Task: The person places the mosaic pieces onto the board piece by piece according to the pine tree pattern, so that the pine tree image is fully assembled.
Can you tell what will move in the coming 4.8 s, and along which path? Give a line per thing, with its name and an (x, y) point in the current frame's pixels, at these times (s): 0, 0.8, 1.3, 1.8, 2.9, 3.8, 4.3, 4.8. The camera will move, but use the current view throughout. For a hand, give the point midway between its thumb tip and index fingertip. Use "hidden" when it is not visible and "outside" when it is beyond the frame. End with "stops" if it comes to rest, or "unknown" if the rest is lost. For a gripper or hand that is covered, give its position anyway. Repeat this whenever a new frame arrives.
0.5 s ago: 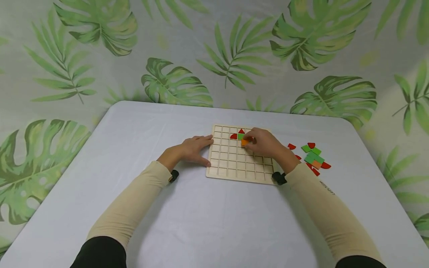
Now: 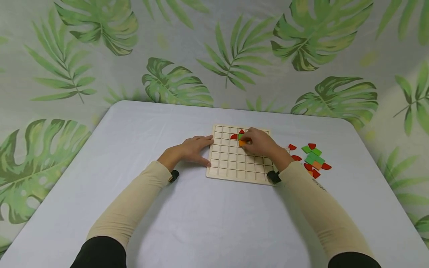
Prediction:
right hand: (244, 144) (244, 144) (244, 144) (244, 144) (294, 143) (309, 149) (304, 148) (301, 147)

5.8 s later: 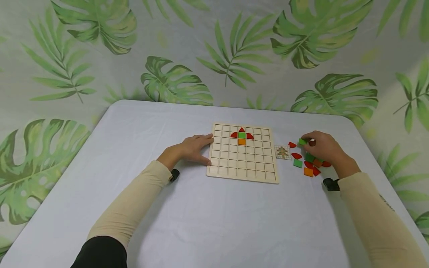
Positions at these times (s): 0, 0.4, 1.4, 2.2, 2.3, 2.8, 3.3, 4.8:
light green square tile: (302, 142) (302, 143) (292, 136) (270, 137) (266, 137) (251, 140) (236, 140) (233, 143)
right hand: (304, 144) (304, 143) (292, 137) (272, 137) (268, 137) (253, 140) (239, 140) (235, 142)

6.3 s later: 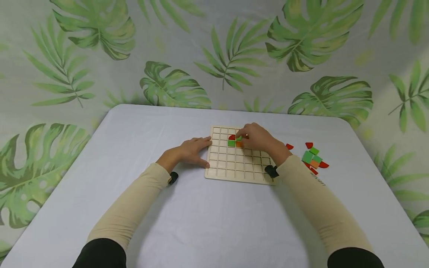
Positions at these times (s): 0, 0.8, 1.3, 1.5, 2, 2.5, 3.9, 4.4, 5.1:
light green square tile: (314, 151) (314, 151) (314, 151) (314, 151) (313, 151) (315, 150) (320, 151) (315, 145) (290, 140)
right hand: (241, 139) (295, 140) (315, 145) (316, 147) (315, 150) (317, 150) (321, 151) (316, 145) (291, 141)

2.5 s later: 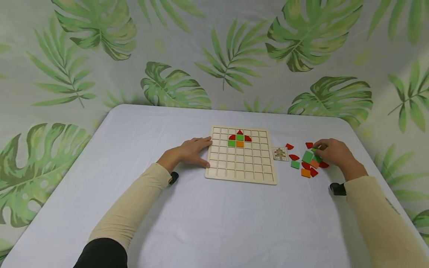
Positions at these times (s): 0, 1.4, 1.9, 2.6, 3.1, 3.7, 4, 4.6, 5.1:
light green square tile: (314, 150) (320, 151) (315, 145) (290, 140) (272, 145) (253, 145) (249, 146) stops
right hand: (317, 150) (321, 151) (316, 146) (291, 141) (274, 145) (255, 144) (251, 146) stops

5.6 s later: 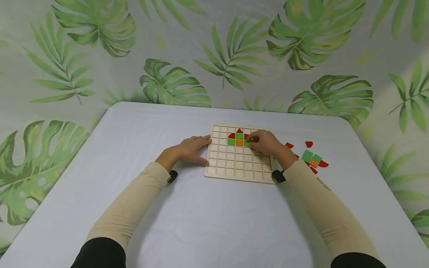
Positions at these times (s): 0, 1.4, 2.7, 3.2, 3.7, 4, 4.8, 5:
red quarter-circle tile: (309, 144) (309, 144) (311, 143) (312, 143) (313, 144) (313, 143) (305, 140) (301, 139)
right hand: (250, 143) (307, 136) (313, 145) (314, 145) (315, 145) (315, 145) (305, 141) (301, 139)

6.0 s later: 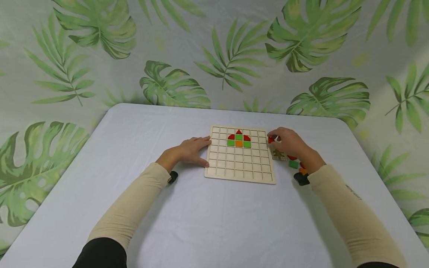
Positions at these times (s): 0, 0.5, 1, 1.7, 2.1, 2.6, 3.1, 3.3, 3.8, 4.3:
red quarter-circle tile: (271, 139) (259, 144) (258, 145) stops
right hand: (271, 139) (259, 144) (259, 144) (258, 144) (257, 144) (261, 141) (287, 147) (292, 152) (293, 155) (292, 156)

